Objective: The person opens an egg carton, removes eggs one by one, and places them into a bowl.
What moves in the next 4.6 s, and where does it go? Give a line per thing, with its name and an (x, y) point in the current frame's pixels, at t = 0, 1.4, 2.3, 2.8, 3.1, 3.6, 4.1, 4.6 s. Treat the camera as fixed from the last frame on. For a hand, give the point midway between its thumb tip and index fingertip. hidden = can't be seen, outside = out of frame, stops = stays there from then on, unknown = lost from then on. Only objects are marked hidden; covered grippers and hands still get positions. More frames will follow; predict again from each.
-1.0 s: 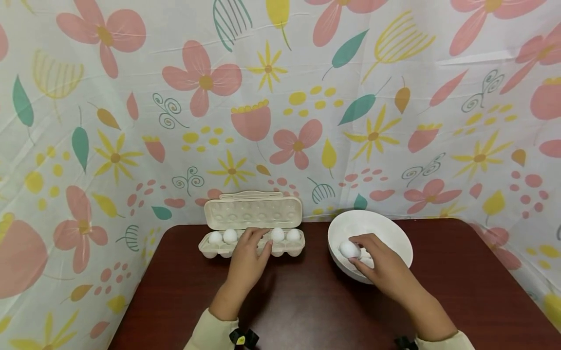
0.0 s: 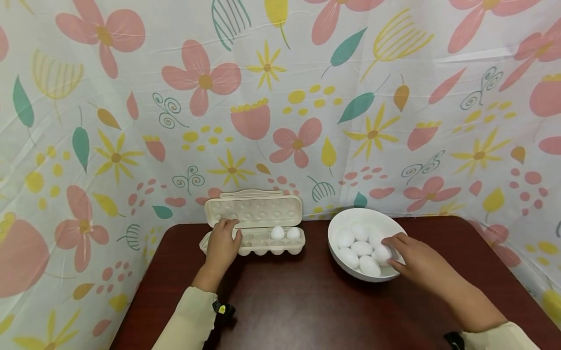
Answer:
right hand: (394, 254) (394, 260) (392, 264) (389, 264) (388, 264) (384, 263) (383, 261) (382, 253)

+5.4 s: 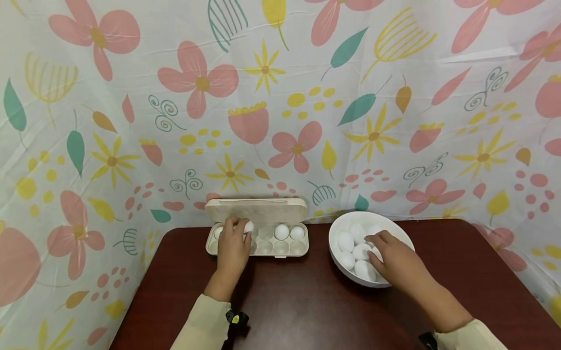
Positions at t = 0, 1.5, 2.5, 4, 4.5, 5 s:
white egg: (248, 227) (270, 233) (285, 244) (305, 258) stops
left hand: (259, 226) (282, 235) (297, 244) (317, 259) stops
right hand: (376, 247) (351, 247) (329, 258) (316, 260) stops

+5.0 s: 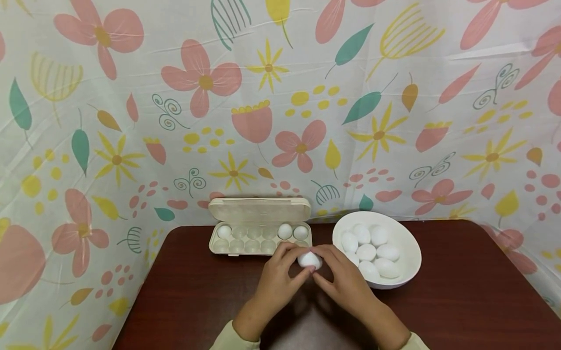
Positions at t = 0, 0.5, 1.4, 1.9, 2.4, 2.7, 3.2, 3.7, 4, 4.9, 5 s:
white egg: (309, 260) (313, 258) (333, 248) (340, 244) (345, 241) (346, 241) (347, 242) (347, 242) stops
left hand: (322, 261) (321, 257) (305, 240) (301, 232) stops
right hand: (320, 261) (324, 261) (343, 251) (350, 247) (355, 243) (356, 243) (357, 243) (358, 242) (357, 242) stops

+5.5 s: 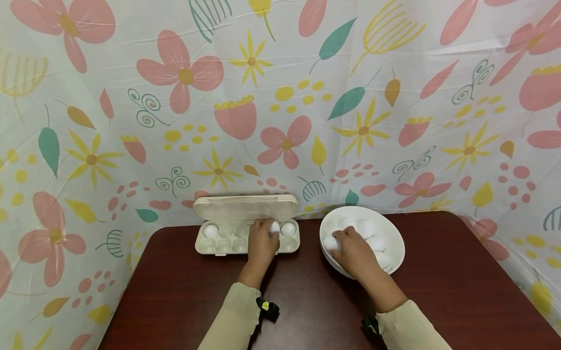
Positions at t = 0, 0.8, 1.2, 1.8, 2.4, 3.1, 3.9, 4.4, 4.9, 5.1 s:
white egg: (273, 227) (274, 228) (274, 227) (273, 224) (274, 225) (281, 229) (295, 238) (297, 239) (300, 241) (301, 241)
left hand: (286, 226) (285, 226) (285, 225) (285, 222) (285, 224) (293, 228) (307, 236) (309, 237) stops
right hand: (342, 243) (344, 244) (344, 244) (344, 241) (345, 233) (331, 237) (315, 245) stops

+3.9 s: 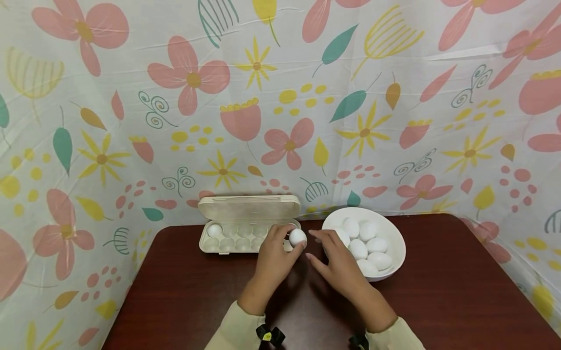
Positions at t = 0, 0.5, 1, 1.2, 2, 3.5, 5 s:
white egg: (297, 237) (299, 239) (302, 240) (303, 241) (305, 242) (322, 236) (348, 230)
left hand: (309, 236) (311, 237) (314, 238) (315, 239) (317, 240) (306, 226) (305, 224)
right hand: (317, 244) (313, 244) (315, 244) (315, 245) (315, 245) (331, 238) (358, 231)

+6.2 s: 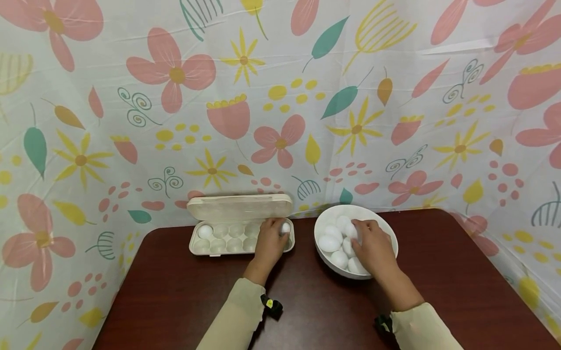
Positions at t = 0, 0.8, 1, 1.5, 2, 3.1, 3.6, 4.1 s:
white egg: (285, 227) (285, 227) (285, 227) (284, 228) (285, 227) (285, 222) (289, 220) (295, 220)
left hand: (297, 226) (297, 226) (296, 227) (296, 226) (296, 225) (295, 219) (300, 217) (305, 216)

